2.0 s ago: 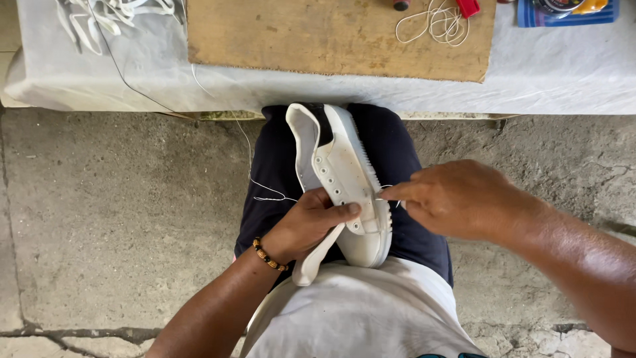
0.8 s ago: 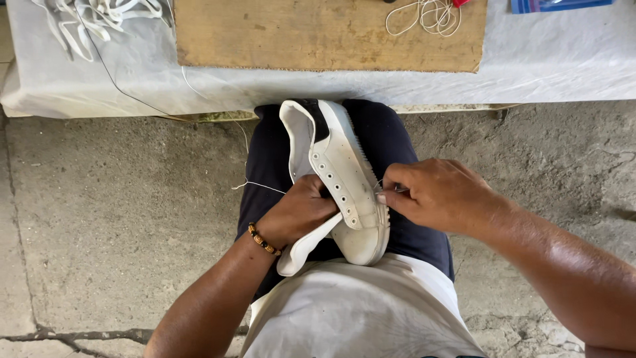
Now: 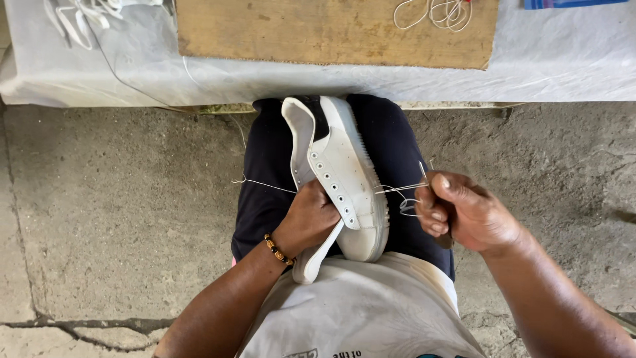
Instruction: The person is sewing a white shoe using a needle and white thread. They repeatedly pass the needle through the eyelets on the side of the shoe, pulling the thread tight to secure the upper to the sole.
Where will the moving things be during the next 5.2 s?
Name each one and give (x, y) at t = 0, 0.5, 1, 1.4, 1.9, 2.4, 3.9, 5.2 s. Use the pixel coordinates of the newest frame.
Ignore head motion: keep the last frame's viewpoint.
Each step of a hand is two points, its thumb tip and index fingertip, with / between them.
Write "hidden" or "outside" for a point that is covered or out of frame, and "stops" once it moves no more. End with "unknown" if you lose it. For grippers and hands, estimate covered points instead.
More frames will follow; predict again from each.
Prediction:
wooden-handled stitching awl: (435, 204) (400, 193) (403, 198) (540, 154) (414, 201) (391, 191) (402, 206) (397, 197)
white sewing thread: (390, 189) (382, 192) (379, 195) (404, 168) (384, 194) (378, 193) (280, 199) (280, 199)
left hand: (346, 196)/(341, 191) (292, 190)/(278, 200) (301, 188)/(286, 201) (296, 189)/(288, 208) (324, 206)/(334, 198) (327, 202)/(312, 201) (357, 208)/(367, 205) (368, 200)/(371, 192)
right hand: (438, 179)/(428, 204) (406, 191)/(396, 186) (408, 197)/(396, 192) (568, 125)/(580, 53) (402, 191)/(400, 211) (363, 211)/(394, 199) (428, 222)/(400, 202) (419, 198)/(395, 194)

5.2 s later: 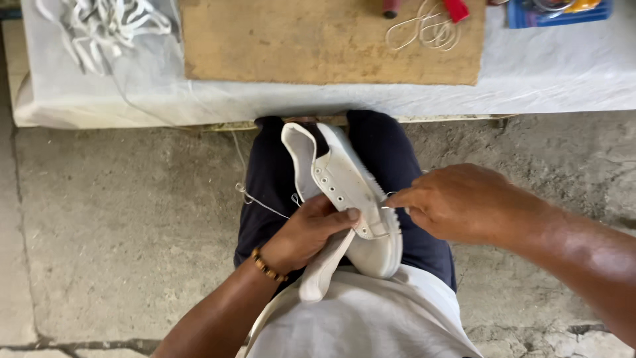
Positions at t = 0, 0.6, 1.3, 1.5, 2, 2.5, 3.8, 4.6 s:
wooden-handled stitching awl: (392, 207) (392, 206) (388, 206) (384, 206) (394, 208) (413, 227) (408, 213) (392, 197)
white sewing thread: (278, 213) (285, 194) (263, 178) (276, 188) (283, 198) (384, 202) (385, 203) (379, 201)
left hand: (363, 211)/(366, 203) (303, 223)/(286, 183) (322, 198)/(325, 195) (332, 211)/(330, 210) (349, 211)/(359, 211) (352, 208)/(354, 200) (306, 198)/(289, 209) (313, 217)/(307, 228)
right hand: (412, 208)/(389, 204) (401, 206)/(389, 203) (393, 205)/(385, 203) (389, 206)/(381, 197) (386, 211)/(402, 211) (406, 204)/(401, 222) (420, 211)/(406, 216) (389, 205)/(384, 191)

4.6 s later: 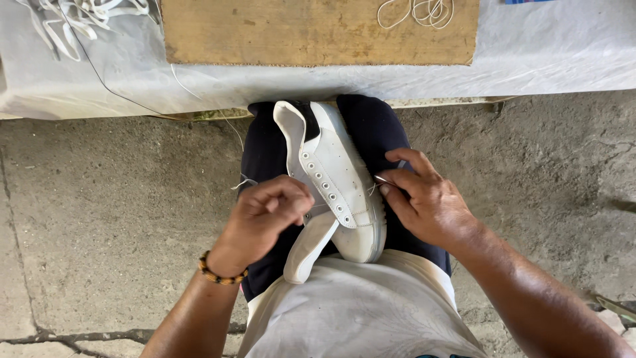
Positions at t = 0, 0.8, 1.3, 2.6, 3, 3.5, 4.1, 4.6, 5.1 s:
wooden-handled stitching awl: (388, 183) (391, 191) (437, 181) (384, 200) (383, 197) (390, 195) (386, 193) (385, 194) (388, 201)
white sewing thread: (374, 188) (377, 197) (393, 192) (269, 193) (269, 193) (304, 195) (247, 178) (277, 181) (286, 182)
left hand: (306, 204)/(300, 217) (306, 184)/(280, 198) (342, 185)/(343, 181) (351, 206)/(358, 206) (357, 201)/(366, 189) (308, 210)/(302, 188) (315, 188)/(319, 188) (350, 195)/(358, 196) (349, 198)/(344, 191)
right hand: (384, 191)/(379, 178) (363, 210)/(399, 205) (430, 182)/(411, 171) (409, 214)/(381, 200) (407, 203)/(385, 196) (396, 196)/(388, 191) (389, 195)/(388, 194) (389, 196)/(385, 189) (386, 206)/(394, 222)

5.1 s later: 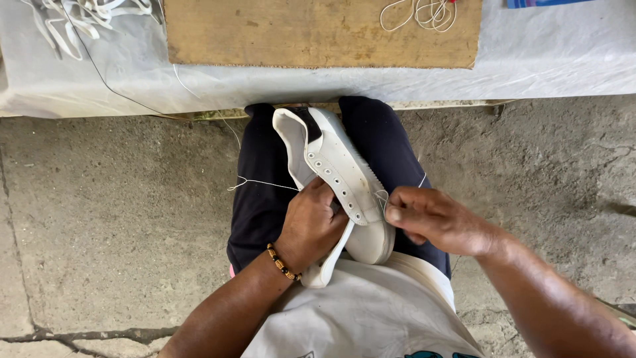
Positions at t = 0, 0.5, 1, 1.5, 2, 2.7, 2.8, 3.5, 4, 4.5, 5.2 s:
wooden-handled stitching awl: (390, 207) (401, 204) (410, 199) (520, 156) (424, 208) (394, 195) (400, 195) (445, 181) (398, 210) (398, 211) (384, 208)
white sewing thread: (288, 187) (381, 197) (385, 198) (405, 173) (388, 197) (381, 202) (380, 198) (279, 197) stops
left hand: (351, 203)/(346, 195) (291, 177)/(277, 194) (294, 183)/(278, 200) (302, 192)/(284, 208) (329, 216)/(335, 208) (307, 191)/(281, 207) (308, 192)/(295, 200) (362, 195)/(356, 179) (362, 208)/(369, 196) (359, 210)/(365, 194) (355, 212)/(356, 216)
right hand: (388, 211)/(395, 227) (408, 207)/(393, 201) (424, 197)/(408, 194) (543, 125)/(541, 71) (396, 200)/(395, 201) (371, 215)/(396, 206) (382, 216)/(393, 198) (436, 191)/(430, 167) (414, 223)/(394, 197) (420, 221)/(398, 202) (407, 223)/(381, 211)

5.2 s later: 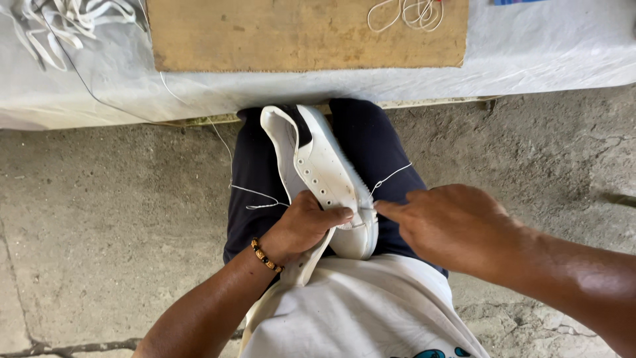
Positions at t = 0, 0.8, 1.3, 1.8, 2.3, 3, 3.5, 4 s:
white sneaker: (326, 182) (332, 188) (337, 188) (336, 182) (336, 183) (339, 190) stops
wooden-handled stitching awl: (380, 207) (382, 205) (395, 197) (386, 198) (384, 193) (385, 204) (381, 208) (411, 197)
white sewing thread: (273, 202) (273, 202) (311, 198) (259, 175) (265, 179) (273, 186) (273, 184) (386, 189)
left hand: (351, 212)/(353, 216) (358, 210)/(365, 199) (297, 205)/(298, 197) (316, 188)/(318, 190) (331, 198)/(331, 201) (353, 197)/(358, 208) (346, 209)/(354, 213) (344, 200)/(344, 194)
right hand: (403, 222)/(377, 211) (404, 205)/(383, 200) (403, 198)/(392, 194) (392, 199)/(387, 199) (389, 198)/(388, 193) (390, 205)/(383, 195) (390, 212)/(394, 215) (383, 208)/(420, 204)

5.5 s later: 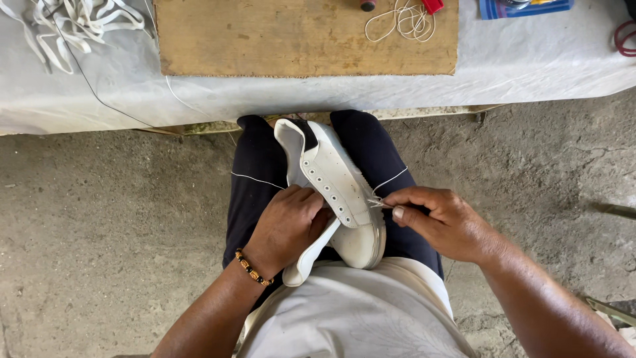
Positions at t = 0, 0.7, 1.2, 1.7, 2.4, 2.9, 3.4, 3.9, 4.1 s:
wooden-handled stitching awl: (396, 208) (493, 180) (388, 189) (401, 192) (426, 198) (405, 208) (399, 220) stops
white sewing thread: (376, 200) (400, 183) (377, 197) (384, 201) (383, 196) (271, 203) stops
left hand: (332, 208)/(323, 213) (327, 212)/(317, 217) (309, 214)/(305, 227) (334, 214)/(325, 214) (302, 178)/(308, 180) (355, 215)/(361, 213) stops
right hand: (397, 211)/(385, 206) (511, 159)/(507, 112) (382, 203)/(382, 197) (383, 216)/(392, 190) (412, 170)/(403, 168) (420, 224)/(400, 200) (418, 237)/(394, 214) (422, 238)/(395, 219) (422, 239)/(394, 221)

